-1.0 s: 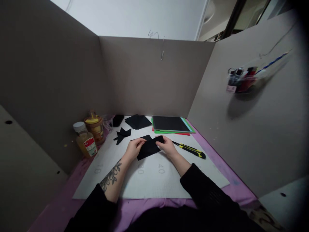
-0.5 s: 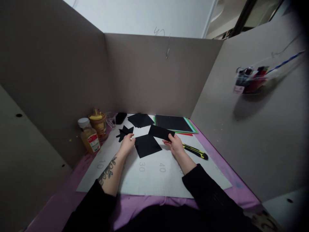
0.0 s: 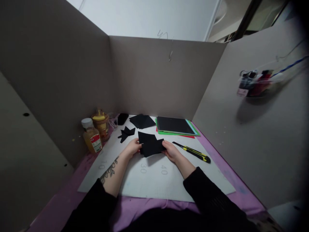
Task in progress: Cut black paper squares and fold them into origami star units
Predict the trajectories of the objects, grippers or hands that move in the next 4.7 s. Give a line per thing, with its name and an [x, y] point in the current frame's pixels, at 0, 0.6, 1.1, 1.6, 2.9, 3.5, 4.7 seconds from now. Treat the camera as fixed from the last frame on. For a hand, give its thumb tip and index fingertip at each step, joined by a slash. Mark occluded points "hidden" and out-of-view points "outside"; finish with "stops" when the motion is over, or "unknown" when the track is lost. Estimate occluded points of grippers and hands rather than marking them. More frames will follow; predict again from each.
black paper square: [147, 143] [144, 129] [146, 113] hidden hidden hidden hidden
stack of black paper squares: [142, 121] [142, 121] [142, 121] [142, 117] [149, 121] [150, 119] [147, 120]
left hand: [145, 144]/[144, 139] [139, 137]/[139, 133] [135, 126]/[132, 122] unknown
right hand: [161, 141]/[160, 142] [155, 138]/[156, 133] [151, 118]/[152, 117] [147, 121]/[150, 117] [154, 123]/[154, 122] [156, 119]/[154, 121] [154, 122]/[153, 125]

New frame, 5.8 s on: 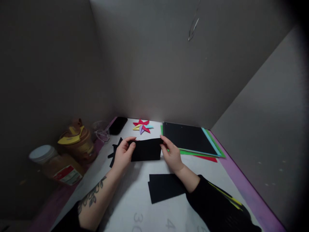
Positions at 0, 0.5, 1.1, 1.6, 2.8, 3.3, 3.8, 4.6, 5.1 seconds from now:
stack of black paper squares: [146, 150] [150, 148] [149, 143] [148, 148] [149, 203] [147, 198] outside outside [146, 205]
left hand: [135, 143]/[135, 138] [135, 145]/[136, 142] [135, 146]/[136, 142] [135, 144]/[137, 146] [131, 214]/[133, 197] [130, 213]/[132, 200] outside/[120, 216] [100, 218]/[107, 206] [136, 226]/[136, 216]
right hand: [163, 146]/[160, 137] [168, 146]/[165, 146] [168, 145]/[169, 146] [157, 145]/[157, 141] [164, 215]/[164, 194] [158, 218]/[158, 200] outside/[165, 223] outside/[159, 224] [156, 219]/[157, 207]

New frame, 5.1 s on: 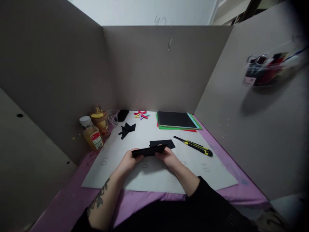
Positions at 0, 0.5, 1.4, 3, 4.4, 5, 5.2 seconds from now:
stack of black paper squares: [149, 151] [150, 142] [146, 127] stops
left hand: [144, 156]/[143, 154] [135, 146]/[135, 144] [156, 142]/[154, 144] [146, 129]/[145, 132] [156, 143]/[158, 145] stops
right hand: [155, 153]/[156, 150] [163, 145]/[168, 149] [167, 137]/[165, 134] [192, 58]/[189, 60] [175, 124]/[171, 123] [175, 119]/[175, 117] [173, 127]/[171, 123]

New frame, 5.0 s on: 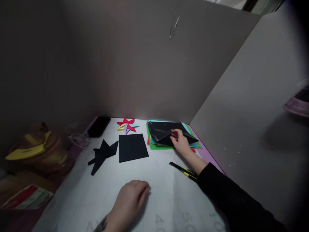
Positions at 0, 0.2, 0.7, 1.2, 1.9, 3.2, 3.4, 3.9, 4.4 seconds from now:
large black paper sheet: [170, 132] [169, 132] [169, 132] [169, 132] [171, 133] [171, 134] [171, 133] [186, 129] [188, 168]
left hand: [147, 189]/[150, 190] [148, 189]/[151, 190] [148, 189]/[152, 191] [148, 190]/[152, 192] [148, 189]/[152, 190] [154, 186]/[157, 186] [165, 174]/[170, 171] [170, 145]/[172, 144] [144, 142]/[160, 145]
right hand: [172, 137]/[171, 133] [168, 147]/[166, 140] [169, 143]/[165, 138] [169, 146]/[165, 140] [175, 144]/[169, 139] [174, 145]/[172, 145] [174, 143]/[173, 143] [213, 128]/[210, 123] [195, 151]/[193, 149]

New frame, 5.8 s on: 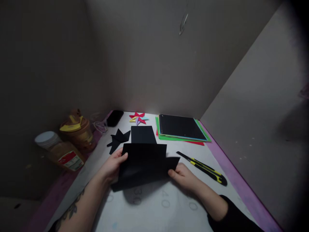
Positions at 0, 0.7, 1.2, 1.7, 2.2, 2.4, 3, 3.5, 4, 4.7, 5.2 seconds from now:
large black paper sheet: [145, 166] [152, 149] [149, 151] [153, 155] [154, 156] [154, 157] [154, 157] [154, 157] [154, 158] [154, 158] [150, 156]
left hand: [131, 154]/[133, 146] [122, 154]/[127, 138] [132, 153]/[132, 152] [132, 153]/[127, 144] [133, 154]/[135, 150] [132, 155]/[135, 152] [132, 155]/[134, 159] [132, 156]/[134, 160] [132, 156]/[135, 159] [132, 156]/[135, 159] [129, 152]/[129, 157]

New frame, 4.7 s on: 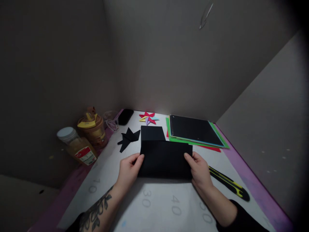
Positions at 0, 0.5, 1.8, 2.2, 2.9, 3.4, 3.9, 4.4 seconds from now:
left hand: [143, 156]/[145, 159] [139, 152]/[139, 156] [140, 152]/[140, 153] [140, 152]/[140, 153] [142, 152]/[141, 156] [145, 156]/[142, 164] [144, 157]/[142, 165] [144, 157]/[144, 164]
right hand: [185, 154]/[186, 157] [185, 154]/[189, 160] [190, 155]/[195, 161] [190, 155]/[196, 161] [189, 153]/[194, 152] stops

